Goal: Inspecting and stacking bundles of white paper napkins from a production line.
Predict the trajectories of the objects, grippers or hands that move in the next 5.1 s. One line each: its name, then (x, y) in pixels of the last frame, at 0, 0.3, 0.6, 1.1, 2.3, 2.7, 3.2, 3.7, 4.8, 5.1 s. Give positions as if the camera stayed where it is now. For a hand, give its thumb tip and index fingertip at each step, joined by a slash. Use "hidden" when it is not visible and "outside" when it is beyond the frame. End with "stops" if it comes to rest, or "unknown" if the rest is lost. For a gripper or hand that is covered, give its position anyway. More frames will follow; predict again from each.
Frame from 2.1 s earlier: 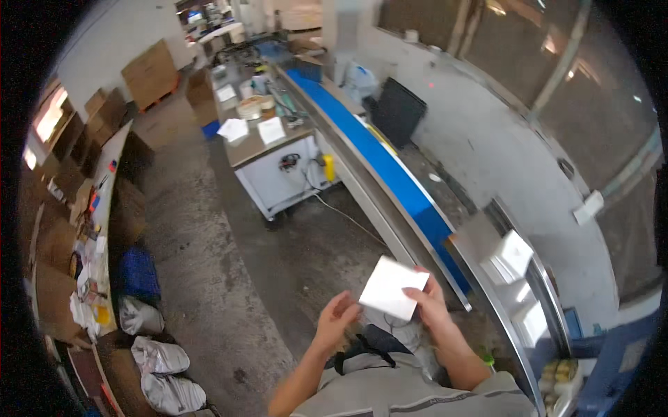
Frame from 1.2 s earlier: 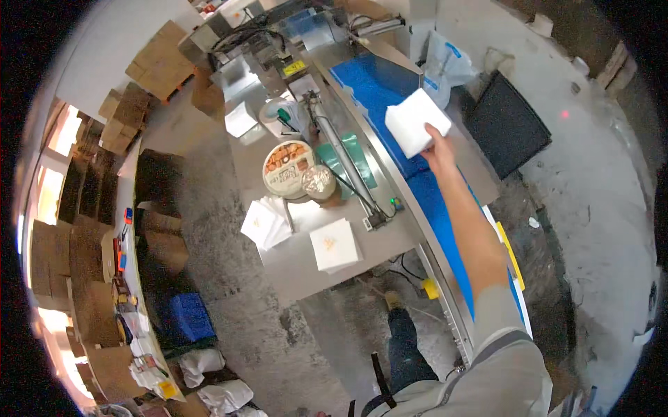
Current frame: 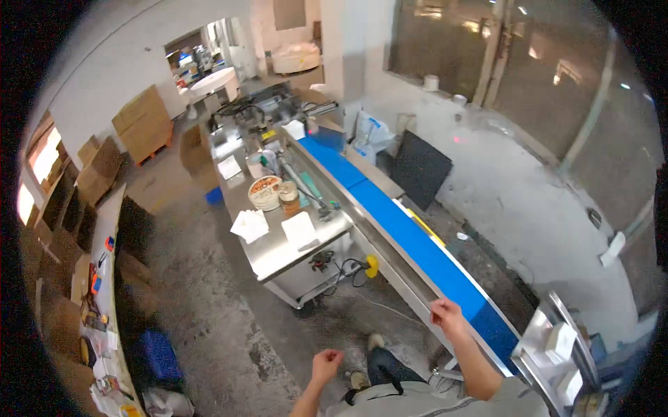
white napkin stack with gold logo: hidden hidden hidden hidden hidden hidden hidden (598, 401) outside outside
yellow jar: (592, 401) (592, 401) (592, 401) (592, 401) (584, 412) (583, 414) (583, 413) (597, 403) stops
left hand: (343, 354)/(341, 355) (414, 391)/(410, 391) outside/(463, 415) outside (604, 396)/(603, 384) (601, 399)/(602, 385) (604, 387)/(603, 384) (593, 390)/(596, 379) outside outside
right hand: (437, 305)/(435, 309) (491, 372)/(484, 373) outside outside outside/(593, 410) stops

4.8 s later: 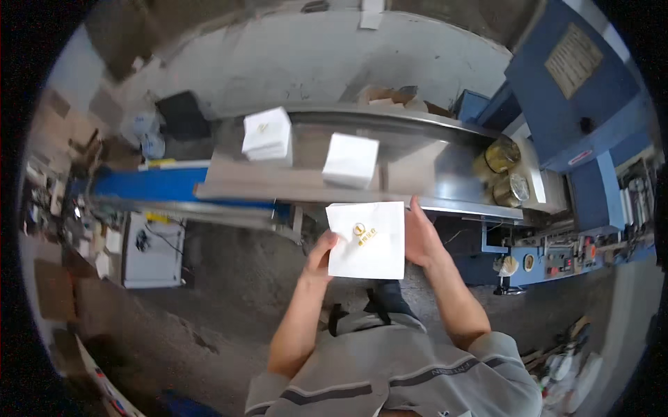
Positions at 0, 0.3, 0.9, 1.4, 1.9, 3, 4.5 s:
white napkin stack with gold logo: (366, 240) (267, 302) (176, 310) (133, 266) (105, 207) (97, 183) (97, 183)
left hand: (332, 236)/(353, 223) (252, 295)/(266, 281) (177, 315)/(182, 311) (132, 275)/(136, 271) (115, 256)/(120, 254) (136, 302)/(139, 301) (165, 251)/(167, 252)
right hand: (417, 196)/(387, 202) (285, 268)/(294, 253) (172, 295)/(177, 279) (136, 259)/(145, 242) (109, 199)/(115, 191) (107, 175)/(111, 175) (197, 247)/(204, 244)

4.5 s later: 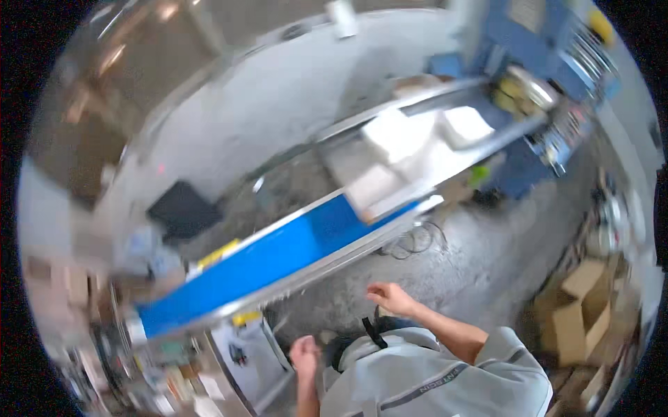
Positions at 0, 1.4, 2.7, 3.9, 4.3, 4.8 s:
white napkin stack: (466, 126) (483, 120) (474, 124) stops
small black control knob: hidden hidden (589, 121) (580, 139) stops
left hand: (315, 340)/(317, 340) (490, 123)/(477, 109) (517, 87)/(507, 87) (550, 251)/(549, 257) (552, 243)/(550, 248) (542, 251)/(536, 255)
right hand: (375, 297)/(375, 290) (545, 139)/(542, 137) (555, 155)/(551, 153) (575, 144)/(574, 142) (576, 144)/(577, 142) (561, 227)/(561, 232)

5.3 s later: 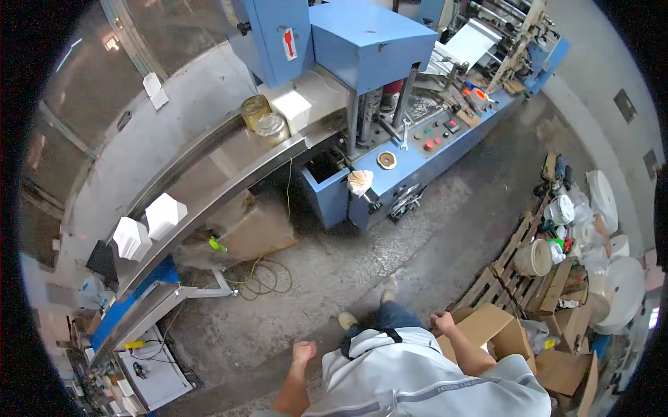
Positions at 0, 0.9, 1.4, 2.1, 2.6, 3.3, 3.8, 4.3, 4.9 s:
left hand: (316, 342)/(317, 345) (345, 353)/(343, 351) (350, 357)/(349, 358) (365, 318)/(366, 315) (400, 319)/(400, 317) (414, 296)/(411, 299) (393, 292)/(391, 296) (376, 336)/(379, 340) (382, 339)/(382, 343)
right hand: (432, 316)/(432, 320) (411, 309)/(411, 312) (409, 308)/(410, 309) (445, 257)/(446, 261) (443, 238)/(442, 241) (443, 222)/(443, 225) (446, 223)/(447, 227) (432, 203)/(432, 204) (447, 147)/(453, 146)

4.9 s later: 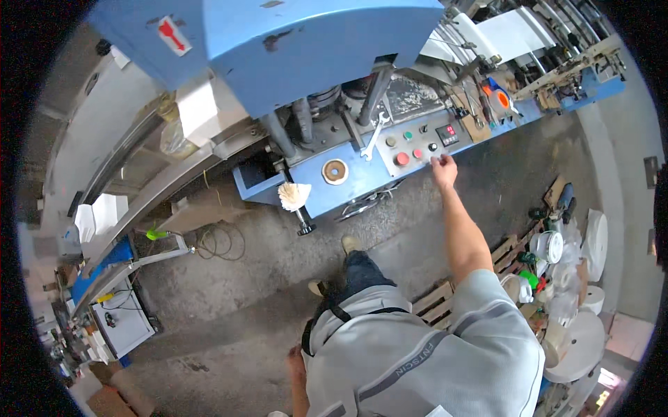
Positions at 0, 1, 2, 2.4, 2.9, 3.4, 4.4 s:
left hand: (302, 345)/(303, 347) (305, 328)/(309, 331) (260, 309)/(264, 311) (206, 261)/(211, 261) (159, 173)/(159, 168) (179, 112)/(178, 106) (150, 181)/(153, 175)
right hand: (435, 158)/(444, 156) (432, 151)/(438, 146) (394, 210)/(394, 211) (305, 234)/(305, 233) (244, 233)/(249, 234) (247, 232)/(252, 234) (179, 163)/(168, 138)

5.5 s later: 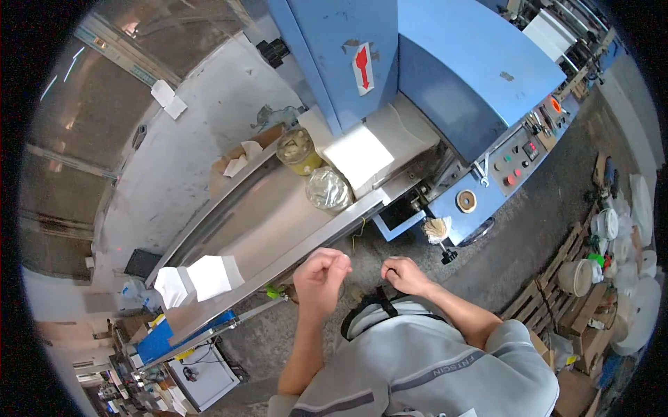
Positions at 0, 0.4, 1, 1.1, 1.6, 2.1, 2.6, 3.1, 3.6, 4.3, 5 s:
white napkin stack: (358, 156) (358, 156) (358, 156) (358, 156) (358, 156) (358, 156) (358, 156) (358, 156) (359, 151) (269, 232) (278, 223)
jar with silver foil top: (329, 190) (329, 190) (329, 190) (329, 190) (329, 190) (329, 190) (322, 190) (386, 221) (418, 241) (344, 169) (348, 177)
left hand: (343, 257)/(343, 263) (348, 253)/(344, 241) (344, 259)/(341, 249) (344, 260)/(341, 249) (344, 261)/(342, 252) (340, 260)/(339, 254) (299, 256)/(302, 252) (345, 163)/(337, 162) (367, 157)/(332, 155) (271, 237)/(252, 221) (264, 215)/(277, 212)
right hand: (393, 273)/(389, 275) (392, 273)/(388, 276) (390, 271)/(386, 273) (390, 272)/(386, 273) (388, 272)/(385, 274) (364, 254)/(359, 243) (336, 206)/(308, 180) (397, 243)/(402, 178) (426, 253)/(430, 211) (343, 188)/(344, 149) (287, 196)/(287, 207)

